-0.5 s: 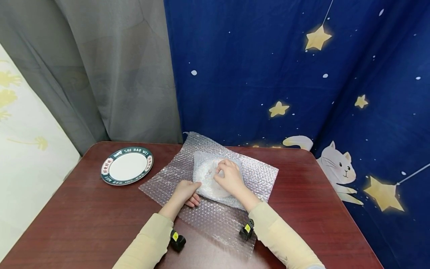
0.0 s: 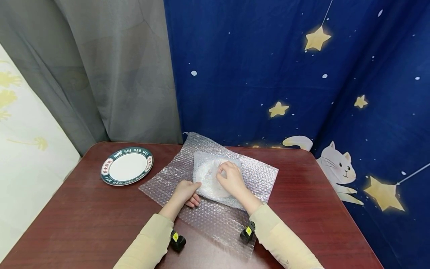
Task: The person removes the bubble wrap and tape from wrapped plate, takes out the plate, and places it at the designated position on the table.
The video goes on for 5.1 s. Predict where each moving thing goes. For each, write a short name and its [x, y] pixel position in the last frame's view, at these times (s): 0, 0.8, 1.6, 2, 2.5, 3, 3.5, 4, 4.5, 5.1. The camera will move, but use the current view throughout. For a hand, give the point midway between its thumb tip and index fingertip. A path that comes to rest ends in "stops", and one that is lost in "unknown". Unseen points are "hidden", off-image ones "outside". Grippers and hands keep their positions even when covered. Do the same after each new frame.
strip of clear tape: hidden hidden [256, 173] [265, 176] [272, 178] [278, 175] [282, 175] [286, 176] [286, 176] hidden
left hand: [196, 188] [196, 188] [196, 188] [195, 188] [192, 183] [192, 180] [193, 184] stops
right hand: [215, 175] [227, 174] [246, 172] [255, 176] [263, 179] [268, 182] [273, 183] [279, 184] [281, 179] [273, 178]

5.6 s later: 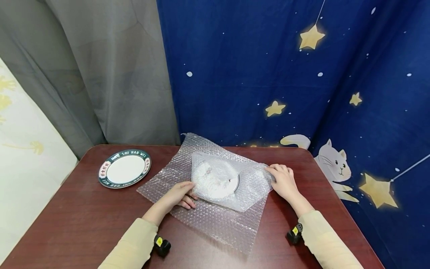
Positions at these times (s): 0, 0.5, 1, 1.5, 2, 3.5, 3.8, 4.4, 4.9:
left hand: [191, 188] [191, 187] [190, 188] [188, 189] [186, 189] [180, 195] [175, 192] [162, 187] [167, 187]
right hand: [266, 174] [255, 173] [249, 172] [247, 169] stops

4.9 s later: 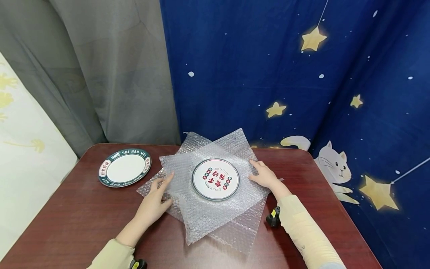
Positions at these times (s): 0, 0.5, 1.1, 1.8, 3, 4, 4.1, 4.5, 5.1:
left hand: [167, 186] [163, 187] [165, 194] [170, 196] [172, 197] [186, 176] [187, 174] [189, 173] [191, 176]
right hand: [246, 168] [246, 170] [245, 173] [244, 177] [244, 181] stops

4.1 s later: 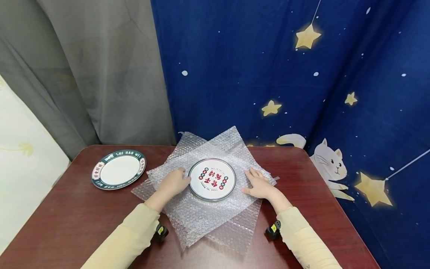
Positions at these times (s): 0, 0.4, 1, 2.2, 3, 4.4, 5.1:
white plate with red characters: [212, 179] [212, 179] [212, 179] [211, 179] [204, 174] [193, 170] [183, 167]
left hand: [182, 175] [185, 174] [187, 177] [185, 180] [179, 178] [166, 176] [157, 174]

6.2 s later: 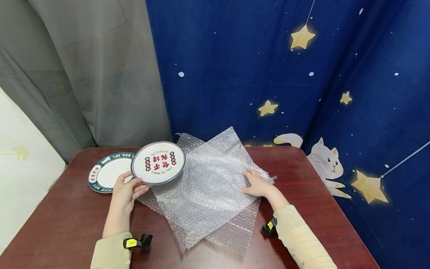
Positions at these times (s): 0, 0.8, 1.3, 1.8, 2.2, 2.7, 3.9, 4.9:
white plate with red characters: [159, 164] [138, 162] [127, 163] [119, 165] [115, 168] [114, 170] stops
left hand: [132, 175] [114, 176] [103, 180] [96, 184] [94, 187] [93, 189] stops

